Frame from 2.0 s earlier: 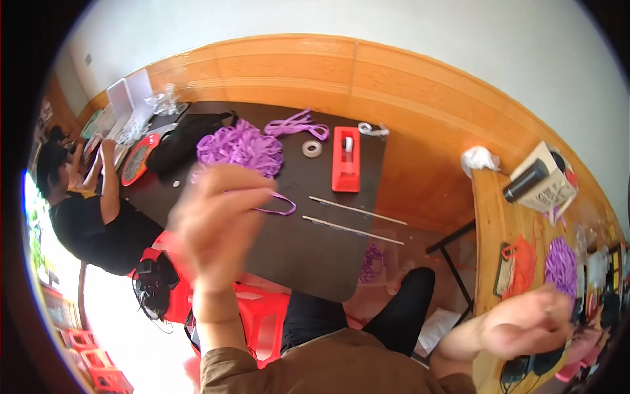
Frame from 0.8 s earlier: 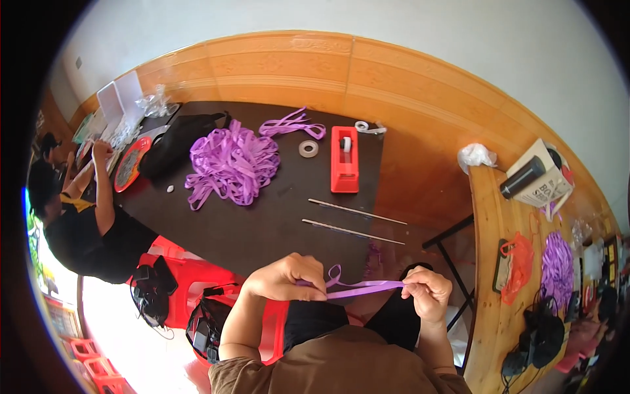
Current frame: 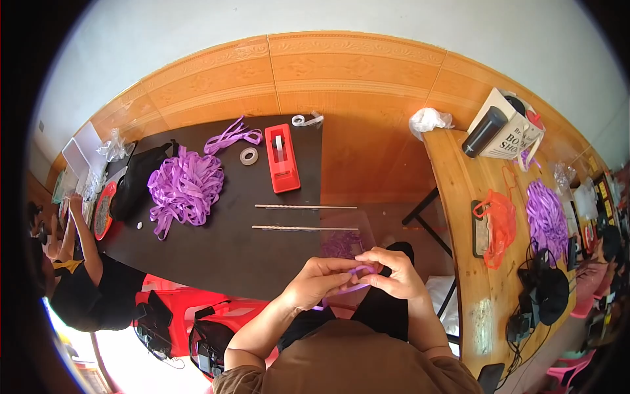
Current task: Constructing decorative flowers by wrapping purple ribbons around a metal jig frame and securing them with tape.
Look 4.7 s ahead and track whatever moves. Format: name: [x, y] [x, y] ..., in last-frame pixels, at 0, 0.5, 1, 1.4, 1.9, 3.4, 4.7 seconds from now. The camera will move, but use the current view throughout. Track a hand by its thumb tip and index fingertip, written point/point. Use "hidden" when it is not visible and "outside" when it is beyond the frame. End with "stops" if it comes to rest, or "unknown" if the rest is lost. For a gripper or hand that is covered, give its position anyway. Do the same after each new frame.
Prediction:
purple ribbon loop: [356, 277] [369, 271] [350, 218] [346, 224] [345, 245] [347, 251] [348, 228]
left hand: [349, 272]/[362, 266] [360, 263]/[365, 254] [352, 231]/[356, 226] [348, 240]/[353, 238] [349, 266]/[353, 264] [349, 278]/[347, 276] [348, 241]/[354, 240]
right hand: [363, 280]/[361, 259] [376, 248]/[373, 243] [358, 206]/[355, 204] [347, 223]/[343, 221] [347, 276]/[342, 273] [342, 309]/[341, 308] [348, 302]/[344, 300]

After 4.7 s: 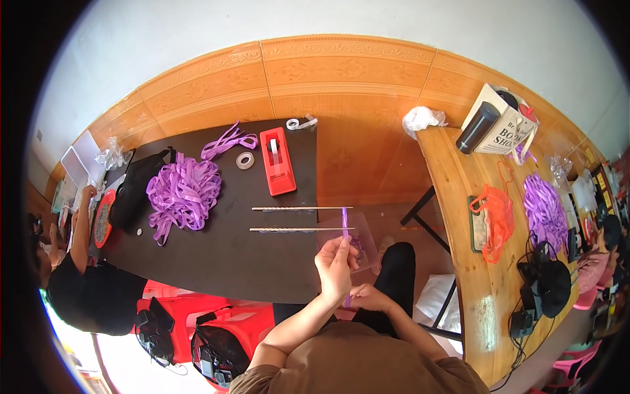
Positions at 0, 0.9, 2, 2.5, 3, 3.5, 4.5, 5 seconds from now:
purple ribbon loop: [345, 229] [332, 184] [342, 223] [345, 238] [345, 241] [346, 242] [346, 202] [345, 219]
left hand: [346, 241]/[351, 240] [348, 263]/[351, 249] [346, 229]/[349, 225] [346, 266]/[351, 265] [346, 280]/[349, 280] [345, 287]/[352, 290] [343, 225]/[343, 217] [346, 210]/[347, 205]
right hand: [348, 302]/[345, 301] [345, 191]/[345, 200] [345, 248]/[346, 255] [364, 247]/[360, 240] [354, 263]/[349, 253] [351, 265]/[347, 256] [344, 196]/[344, 202] [346, 211]/[347, 214]

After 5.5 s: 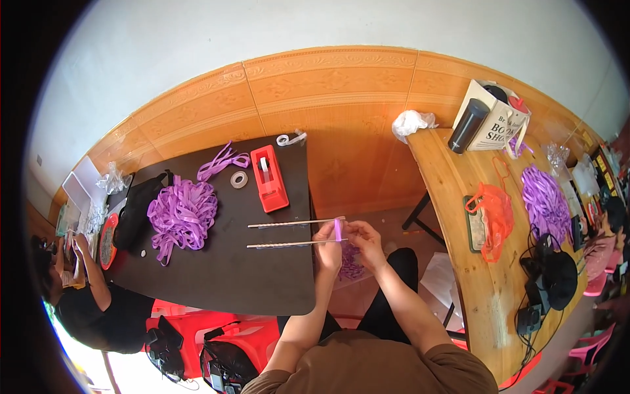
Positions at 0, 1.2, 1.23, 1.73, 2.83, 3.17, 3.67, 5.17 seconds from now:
purple ribbon loop: [339, 230] [338, 230] [338, 230] [339, 231] [342, 243] [342, 235] [342, 224] [339, 233]
left hand: [339, 223]/[342, 219] [338, 244]/[343, 242] [338, 244]/[343, 242] [339, 247]/[342, 243] [318, 243]/[342, 242] [325, 244]/[339, 232] [333, 244]/[344, 246] [327, 229]/[336, 243]
right hand: [349, 237]/[347, 229] [343, 257]/[343, 252] [343, 257]/[343, 252] [343, 256]/[343, 249] [280, 180]/[284, 190] [270, 177]/[273, 182] [281, 195]/[284, 202] [342, 228]/[349, 229]

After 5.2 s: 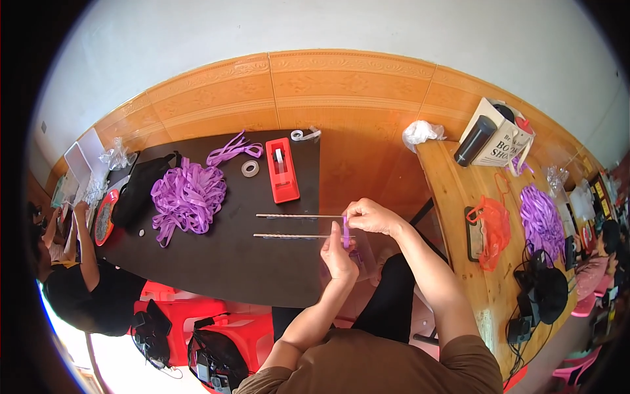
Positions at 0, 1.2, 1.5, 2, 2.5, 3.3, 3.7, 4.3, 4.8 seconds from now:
left hand: [334, 226]/[342, 240] [334, 224]/[341, 235] [340, 224]/[341, 235] [340, 225]/[343, 234] [345, 232]/[348, 237] stops
right hand: [349, 226]/[356, 227] [360, 219]/[352, 228] [362, 225]/[354, 229] [346, 228]/[341, 231] [344, 228]/[339, 228] [339, 226]/[335, 227] [338, 224]/[343, 226] [343, 225]/[341, 225] [353, 229]/[350, 228]

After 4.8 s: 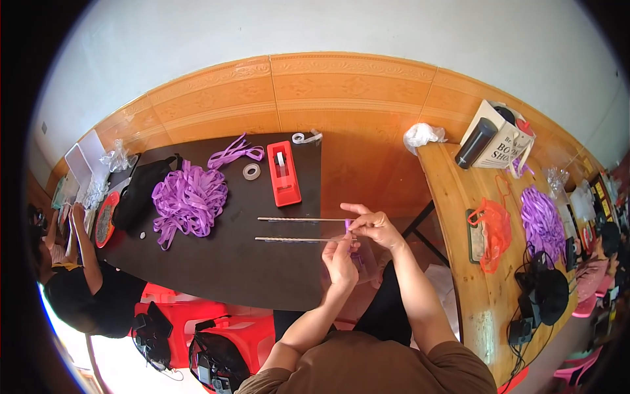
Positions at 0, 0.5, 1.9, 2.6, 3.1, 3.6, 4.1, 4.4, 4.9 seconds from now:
purple ribbon loop: [348, 228] [347, 228] [378, 228] hidden hidden hidden hidden hidden hidden
purple ribbon loop: hidden hidden hidden [197, 204] [255, 252] [308, 250] [322, 257] [319, 236] [237, 239]
left hand: [347, 236]/[349, 238] [345, 238]/[349, 242] [194, 217]/[192, 202] [196, 199]/[197, 196] [295, 285]/[296, 280] [186, 205]/[188, 202] [289, 258]/[296, 228] [279, 246]/[285, 243] [238, 223]/[244, 221]
right hand: [354, 233]/[351, 231] [367, 218]/[359, 229] [372, 231]/[372, 229] [383, 233]/[380, 230] [298, 278]/[286, 263] [350, 263]/[348, 262] [348, 265]/[348, 264] [360, 238]/[358, 235] [260, 249]/[252, 227]

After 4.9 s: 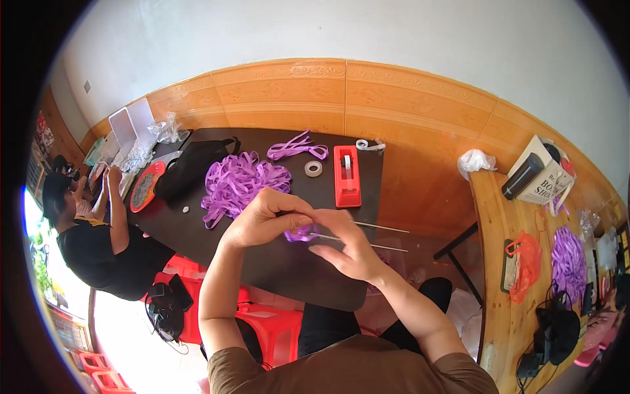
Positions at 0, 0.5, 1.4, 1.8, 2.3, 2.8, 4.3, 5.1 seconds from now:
purple ribbon loop: [300, 232] [314, 225] [415, 240] [453, 290] [425, 277] [412, 282] [390, 248] [383, 268]
purple ribbon loop: [281, 228] [277, 239] [301, 236] stops
left hand: [307, 218]/[313, 216] [273, 212]/[275, 205] [232, 180]/[228, 180] [380, 295]/[383, 270] [415, 282]/[421, 279] [409, 278]/[413, 278] [391, 266]/[394, 263] [380, 299]/[380, 295]
right hand: [320, 246]/[318, 223] [351, 237]/[347, 228] [457, 219]/[452, 209] [492, 296]/[483, 288] [425, 286]/[416, 275] [425, 264]/[421, 258] [381, 277]/[379, 271] [370, 320]/[367, 320]

